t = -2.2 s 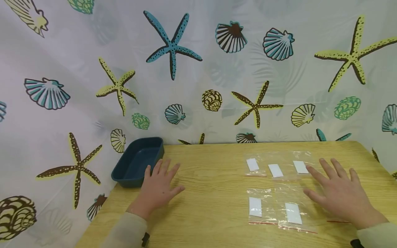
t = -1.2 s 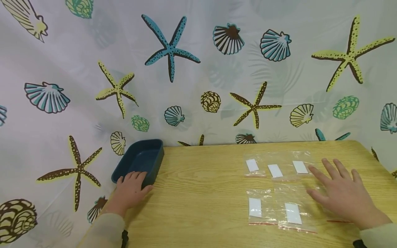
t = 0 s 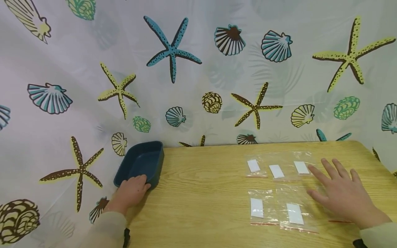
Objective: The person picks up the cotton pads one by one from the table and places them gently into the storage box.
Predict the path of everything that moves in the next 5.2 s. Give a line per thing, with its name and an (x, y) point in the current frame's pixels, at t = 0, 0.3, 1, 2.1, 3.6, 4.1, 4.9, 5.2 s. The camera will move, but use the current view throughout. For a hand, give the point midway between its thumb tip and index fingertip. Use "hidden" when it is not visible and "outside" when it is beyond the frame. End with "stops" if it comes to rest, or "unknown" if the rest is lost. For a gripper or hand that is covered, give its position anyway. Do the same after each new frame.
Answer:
dark blue storage box: (140, 163) (144, 164) (150, 166) (179, 172) (221, 177) (228, 181) stops
left hand: (143, 180) (147, 181) (154, 183) (180, 192) (220, 202) (228, 206) (205, 168) (197, 168)

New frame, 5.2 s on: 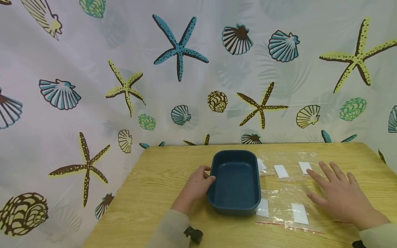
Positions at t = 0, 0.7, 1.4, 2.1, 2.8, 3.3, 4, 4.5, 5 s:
cotton pad in clear bag: hidden (347, 208) (347, 208) (347, 202) (346, 196) (323, 185) (285, 180) (259, 177) (241, 178)
right hand: (285, 176) (302, 179) (318, 192) (318, 193) (318, 188) (299, 182) (264, 177) (242, 174) (227, 174)

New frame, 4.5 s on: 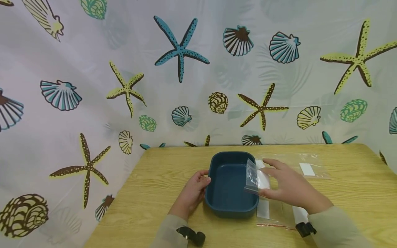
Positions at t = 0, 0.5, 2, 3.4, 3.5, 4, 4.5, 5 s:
cotton pad in clear bag: (260, 178) (243, 179) (236, 198) stops
right hand: (243, 175) (228, 176) (237, 176) (279, 203) stops

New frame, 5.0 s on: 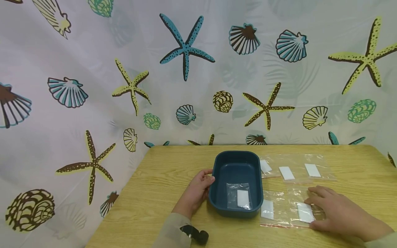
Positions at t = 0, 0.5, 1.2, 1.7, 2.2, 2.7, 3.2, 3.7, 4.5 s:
cotton pad in clear bag: (305, 212) (307, 210) (306, 200) (298, 193) (285, 186) (267, 182) (253, 181) (243, 183) (236, 192)
right hand: (284, 205) (285, 205) (286, 196) (280, 189) (268, 182) (252, 179) (240, 178) (230, 180) (232, 180)

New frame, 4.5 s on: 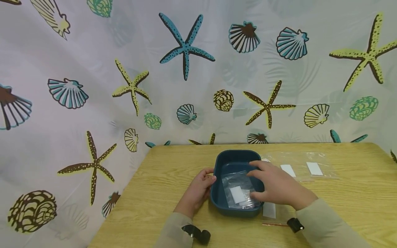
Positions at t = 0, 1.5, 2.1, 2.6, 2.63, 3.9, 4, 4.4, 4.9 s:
cotton pad in clear bag: (270, 211) (270, 211) (271, 207) (274, 208) (275, 208) (279, 194) (279, 190) (274, 181) (258, 176)
right hand: (233, 179) (251, 194) (252, 198) (255, 199) (256, 199) (261, 187) (261, 184) (256, 176) (242, 171)

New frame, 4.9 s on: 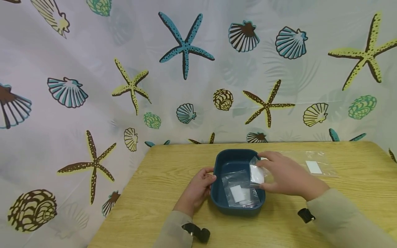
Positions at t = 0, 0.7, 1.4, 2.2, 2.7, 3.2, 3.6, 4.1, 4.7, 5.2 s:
cotton pad in clear bag: (257, 174) (243, 181) (241, 189) stops
right hand: (241, 170) (229, 171) (242, 170) (269, 164) (291, 158) (294, 161) (290, 162) (292, 163) (294, 166) (294, 167)

